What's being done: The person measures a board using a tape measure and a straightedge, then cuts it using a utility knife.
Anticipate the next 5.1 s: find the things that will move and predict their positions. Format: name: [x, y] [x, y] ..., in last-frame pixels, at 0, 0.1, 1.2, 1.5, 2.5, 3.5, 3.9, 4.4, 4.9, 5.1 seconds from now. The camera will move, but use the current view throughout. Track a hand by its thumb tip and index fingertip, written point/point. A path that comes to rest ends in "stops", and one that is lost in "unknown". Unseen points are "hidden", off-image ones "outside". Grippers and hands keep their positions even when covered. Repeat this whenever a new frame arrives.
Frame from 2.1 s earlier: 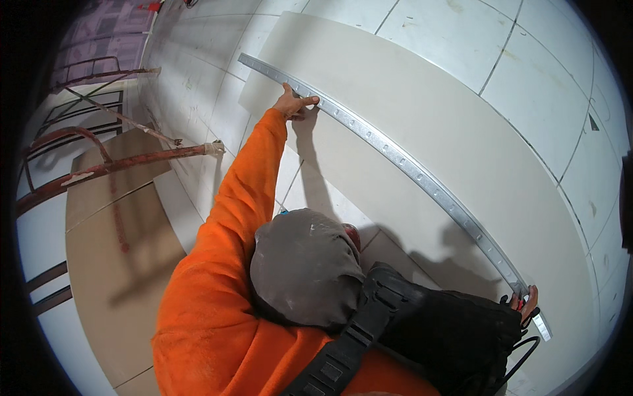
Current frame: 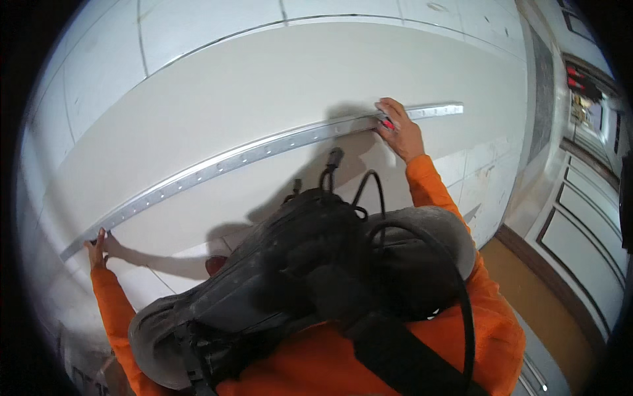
long silver metal straightedge: [242, 156] [240, 154] [251, 148] [253, 149] [234, 158] [137, 202] [133, 207] [98, 225] [97, 228] [99, 232]
red utility knife: [387, 123] [384, 120] [379, 123] [381, 123] [387, 124] [446, 213] [308, 89] [83, 222] [65, 238] [68, 242]
left hand: [101, 219]/[88, 228] [94, 229]/[81, 238] [88, 231]/[76, 242] [91, 231]/[78, 243] [98, 232]/[80, 240] [113, 222]/[89, 238] [113, 224]/[88, 241] [94, 234]/[76, 247] [86, 225]/[76, 232] [88, 229]/[77, 234]
right hand: [384, 126]/[386, 101] [377, 127]/[379, 103] [376, 125]/[373, 107] [375, 128]/[374, 107] [378, 129]/[380, 103] [434, 225]/[435, 219] [307, 112]/[304, 98] [86, 224]/[86, 217] [68, 237]/[66, 229] [72, 243]/[70, 233]

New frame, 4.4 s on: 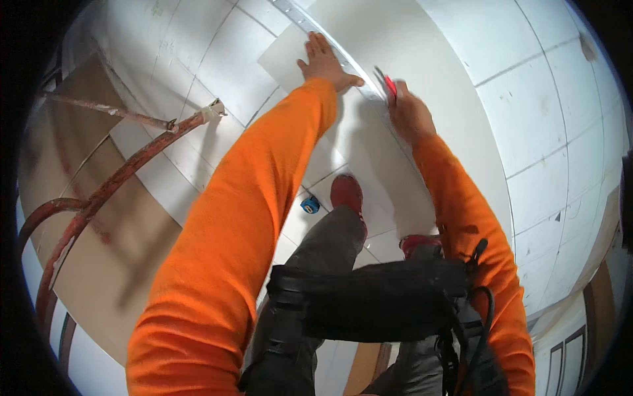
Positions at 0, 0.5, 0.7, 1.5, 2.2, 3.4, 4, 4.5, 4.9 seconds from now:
long silver metal straightedge: [379, 97] [388, 112] [384, 115] [407, 146] [403, 137] [392, 125] [411, 147] [418, 167] [425, 178]
red utility knife: [389, 85] [322, 10] [313, 12] [365, 64] [421, 149] [327, 26] [427, 160] [422, 154] [440, 188]
left hand: [359, 82]/[319, 35] [373, 75]/[342, 37] [368, 77]/[338, 38] [363, 84]/[321, 35] [363, 85]/[321, 36] [361, 85]/[336, 34] [355, 76]/[311, 27] [415, 156]/[384, 109] [409, 154]/[385, 105]
right hand: [394, 99]/[396, 92] [329, 21]/[336, 14] [319, 25]/[328, 18] [376, 81]/[377, 72] [427, 164]/[428, 152] [334, 35]/[341, 28] [434, 177]/[435, 165] [430, 170]/[429, 166] [445, 201]/[445, 196]

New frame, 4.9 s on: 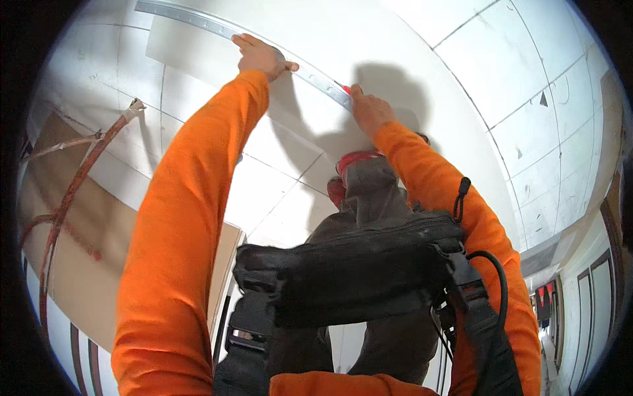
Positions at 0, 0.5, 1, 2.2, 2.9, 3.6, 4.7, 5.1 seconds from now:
long silver metal straightedge: [324, 84] [336, 77] [344, 90] [396, 144] [406, 150] [397, 143] [396, 139] [408, 150]
red utility knife: [346, 89] [353, 85] [400, 133] [431, 168] [432, 168] [447, 185] [466, 218] [458, 240]
left hand: [293, 67]/[243, 33] [301, 55]/[246, 23] [274, 55]/[232, 28] [391, 140]/[360, 105] [404, 149]/[369, 114] [391, 139]/[359, 104] [390, 140]/[353, 108] [416, 157]/[387, 130]
right hand: [359, 102]/[359, 97] [365, 102]/[365, 96] [410, 144]/[410, 138] [438, 179]/[438, 171] [437, 180]/[438, 175] [453, 194]/[452, 189] [466, 225]/[468, 219] [456, 246]/[459, 239]

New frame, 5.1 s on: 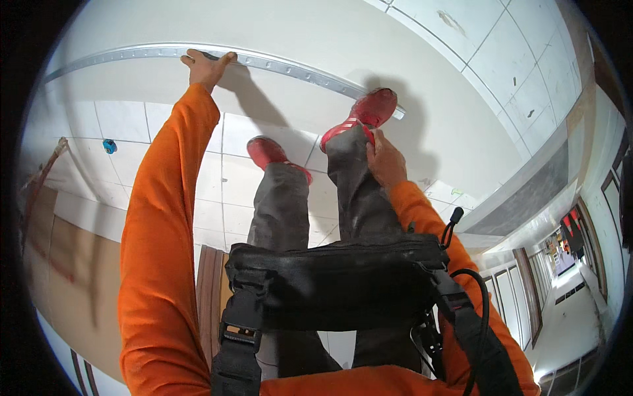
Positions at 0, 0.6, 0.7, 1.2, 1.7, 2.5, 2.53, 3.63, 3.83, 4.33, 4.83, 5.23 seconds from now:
long silver metal straightedge: [223, 53] [228, 54] [229, 53] [208, 74] [251, 179] [444, 206] [443, 207] [452, 147] [450, 147] [450, 146] [425, 133] [425, 131]
red utility knife: [370, 136] [379, 155] [376, 156] [358, 162] [374, 205] [484, 218] [481, 217] [487, 170] stops
left hand: [233, 54]/[186, 51] [232, 46]/[195, 53] [224, 38]/[200, 56] [193, 64]/[197, 68] [224, 173]/[227, 166] [389, 180]/[389, 180] [388, 179]/[388, 180] [402, 110]/[380, 116] [400, 108]/[380, 106] [393, 107]/[379, 102] [411, 117]/[392, 119] [410, 115]/[392, 119]
right hand: [369, 145]/[374, 136] [377, 160]/[382, 154] [376, 161]/[381, 153] [354, 167]/[366, 146] [369, 209]/[387, 189] [478, 225]/[492, 212] [477, 223]/[490, 210] [478, 173]/[488, 169] stops

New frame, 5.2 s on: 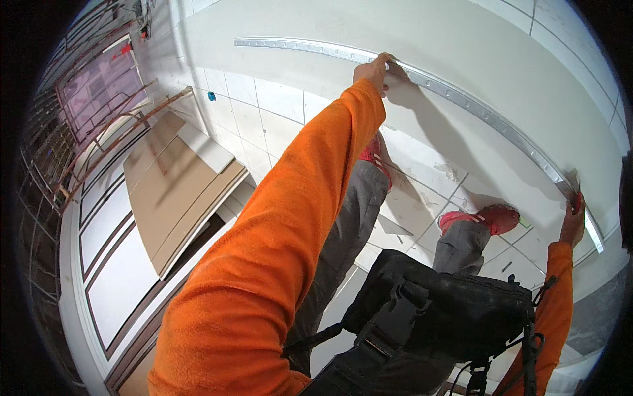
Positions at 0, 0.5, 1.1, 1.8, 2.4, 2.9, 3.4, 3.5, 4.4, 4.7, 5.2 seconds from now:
long silver metal straightedge: [440, 87] [438, 88] [439, 91] [484, 114] [463, 100] [371, 60] [355, 62] [361, 60] [347, 55] [350, 57] [333, 53]
red utility knife: [577, 199] [576, 198] [574, 199] [527, 168] [529, 178] [549, 199] [516, 132] [513, 135] [428, 76] [426, 75] [341, 4]
left hand: [389, 57]/[384, 71] [387, 56]/[381, 66] [392, 70]/[344, 65] [394, 73]/[346, 54] [405, 76]/[382, 59] [415, 84]/[365, 62] [323, 46]/[304, 61] [309, 41]/[294, 59] [304, 42]/[292, 53] [304, 41]/[293, 53] [296, 48]/[260, 42]
right hand: [570, 200]/[580, 191] [570, 200]/[579, 192] [568, 203]/[580, 192] [525, 176]/[541, 164] [516, 180]/[532, 176] [530, 206]/[531, 200] [511, 146]/[514, 140] [505, 146]/[510, 141] [430, 92]/[429, 69] [427, 92]/[429, 68] [343, 9]/[347, 3]

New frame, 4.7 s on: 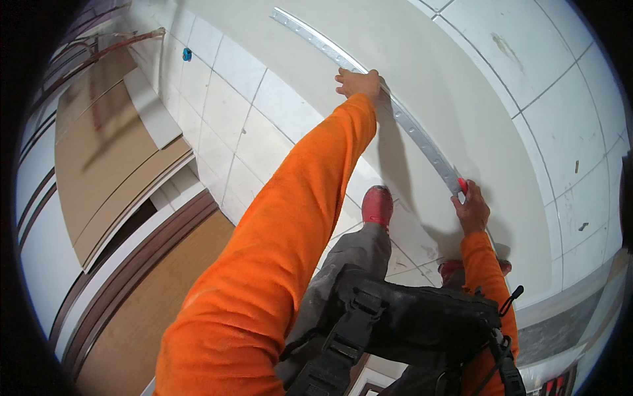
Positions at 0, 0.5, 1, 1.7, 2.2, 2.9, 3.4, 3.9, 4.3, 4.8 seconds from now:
long silver metal straightedge: [411, 129] [399, 115] [372, 85] [376, 91] [400, 120] [407, 132] [434, 155] [442, 170] [448, 177] [464, 193]
red utility knife: [462, 184] [454, 90] [315, 16] [314, 24] [370, 73] [454, 179] [457, 178] [486, 230] [485, 226] [489, 225]
left hand: [373, 75]/[344, 74] [358, 75]/[313, 35] [363, 79]/[319, 36] [359, 72]/[332, 40] [354, 73]/[308, 32] [349, 84]/[320, 53] [455, 190]/[424, 149] [451, 189]/[423, 145] [485, 229]/[461, 199] [484, 232]/[464, 196]
right hand: [455, 196]/[468, 181] [457, 101]/[459, 92] [326, 29]/[332, 22] [317, 38]/[326, 29] [387, 89]/[389, 83] [460, 193]/[460, 189] [465, 195]/[465, 188] [491, 245]/[491, 237] [491, 239]/[493, 232] [490, 238]/[493, 230]

